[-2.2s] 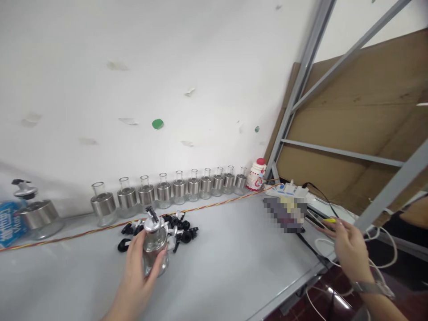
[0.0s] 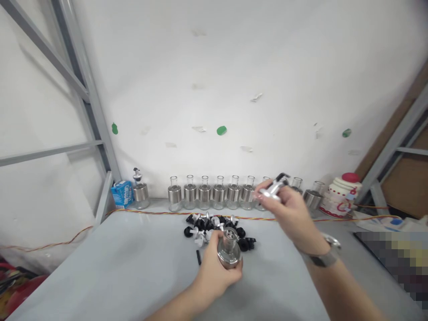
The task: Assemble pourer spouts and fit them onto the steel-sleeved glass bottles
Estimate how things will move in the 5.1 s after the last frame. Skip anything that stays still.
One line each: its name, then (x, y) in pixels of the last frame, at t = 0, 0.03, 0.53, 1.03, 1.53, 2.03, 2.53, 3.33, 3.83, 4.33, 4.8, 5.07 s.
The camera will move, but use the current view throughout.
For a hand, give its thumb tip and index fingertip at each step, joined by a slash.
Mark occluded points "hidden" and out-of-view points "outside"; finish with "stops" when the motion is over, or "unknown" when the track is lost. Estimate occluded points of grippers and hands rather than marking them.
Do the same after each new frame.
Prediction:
steel-sleeved glass bottle: (229, 251) (229, 251) (156, 197) (156, 193) (160, 192) stops
silver and black pourer spout: (274, 188) (279, 186) (247, 230) (245, 236) (240, 240) (241, 239) (239, 240) (224, 240) (224, 242) (222, 239) (232, 244) (233, 248)
left hand: (242, 260)/(231, 241) (241, 260)/(230, 240) (169, 190)/(156, 185) (162, 185)/(155, 182) (165, 187)/(157, 182) outside unknown
right hand: (253, 194)/(254, 196) (255, 194)/(255, 195) (238, 234)/(240, 233) (236, 239)/(238, 237) (233, 245)/(234, 241) (234, 243)/(236, 239) (234, 246)/(234, 243) (223, 249)/(224, 247) (229, 251)/(230, 259) (229, 237)/(227, 252) (230, 228)/(234, 247) (228, 229)/(232, 250)

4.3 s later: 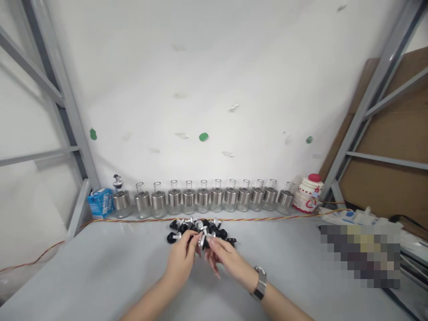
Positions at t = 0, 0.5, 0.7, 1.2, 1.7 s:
silver and black pourer spout: (203, 242) (212, 246) (213, 250) (209, 248) (212, 247)
left hand: (199, 237)/(202, 240) (209, 250)/(209, 247) (210, 245)/(207, 253) (208, 235)/(206, 257) (210, 239)/(210, 252)
right hand: (209, 239)/(207, 254) (211, 231)/(215, 249) stops

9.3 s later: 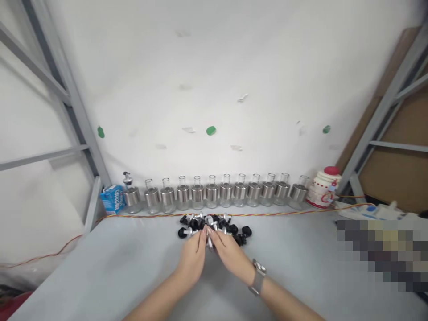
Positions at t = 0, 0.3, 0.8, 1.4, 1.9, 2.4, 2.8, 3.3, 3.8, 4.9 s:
silver and black pourer spout: (209, 240) (220, 235) (216, 243) (213, 239) (214, 247) (218, 243) (218, 249) (218, 251) (221, 253) (220, 248)
left hand: (207, 231)/(212, 241) (211, 237)/(213, 238) (211, 235)/(211, 247) (209, 229)/(210, 245) (211, 233)/(207, 248) (214, 238)/(211, 244) (221, 251)/(209, 246) (216, 242)/(206, 243) (217, 246)/(211, 248) (213, 236)/(218, 236)

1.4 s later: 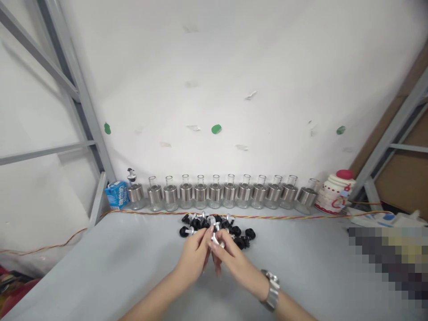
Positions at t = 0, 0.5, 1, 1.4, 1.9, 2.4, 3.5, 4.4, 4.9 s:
silver and black pourer spout: (216, 240) (217, 249) (221, 244) (221, 251) (221, 253) (224, 255) (223, 250) (222, 253) (222, 248)
left hand: (212, 230)/(212, 246) (214, 234)/(210, 249) (217, 239)/(214, 245) (224, 253)/(211, 247) (219, 244)/(208, 244) (219, 248)/(214, 249) (216, 237)/(221, 237) (216, 242)/(221, 245) (216, 234)/(221, 238)
right hand: (213, 245)/(215, 246) (215, 260)/(210, 256) (216, 251)/(214, 244) (213, 269)/(217, 260) (220, 252)/(219, 249) (220, 261)/(220, 262) (222, 248)/(219, 246) (222, 252)/(220, 251) (222, 248)/(218, 243)

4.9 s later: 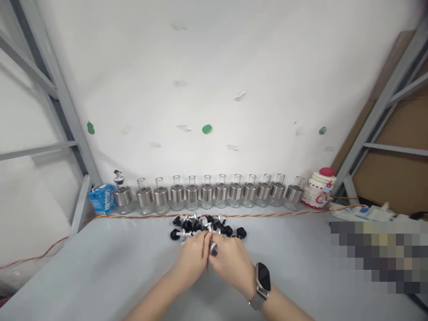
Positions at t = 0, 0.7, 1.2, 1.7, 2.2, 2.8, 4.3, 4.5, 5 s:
silver and black pourer spout: (213, 249) (221, 236) (215, 242) (222, 235) (213, 240) (217, 236) (211, 238) stops
left hand: (207, 235)/(213, 239) (186, 212)/(191, 224) (199, 225)/(197, 227) (201, 232)/(203, 239) (206, 235)/(207, 247) (208, 238)/(211, 244) (208, 242)/(211, 250) stops
right hand: (214, 249)/(210, 245) (215, 236)/(220, 241) (210, 248)/(214, 244) (223, 217)/(225, 245) (215, 224)/(214, 253) (219, 220)/(217, 243) (212, 225)/(213, 241) stops

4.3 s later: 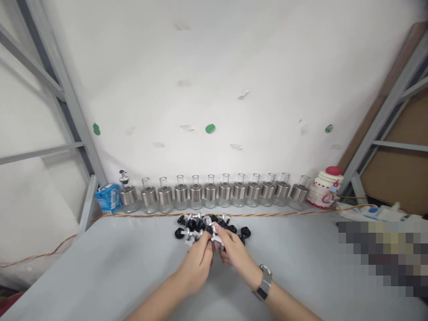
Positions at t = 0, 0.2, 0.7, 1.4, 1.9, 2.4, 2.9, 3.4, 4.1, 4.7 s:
left hand: (212, 241)/(215, 249) (211, 241)/(214, 251) (211, 241)/(215, 251) (213, 233)/(212, 246) (214, 237)/(217, 246) (215, 242)/(218, 248) (212, 244)/(217, 246) (212, 244)/(214, 249) (212, 240)/(216, 246) (216, 237)/(215, 249)

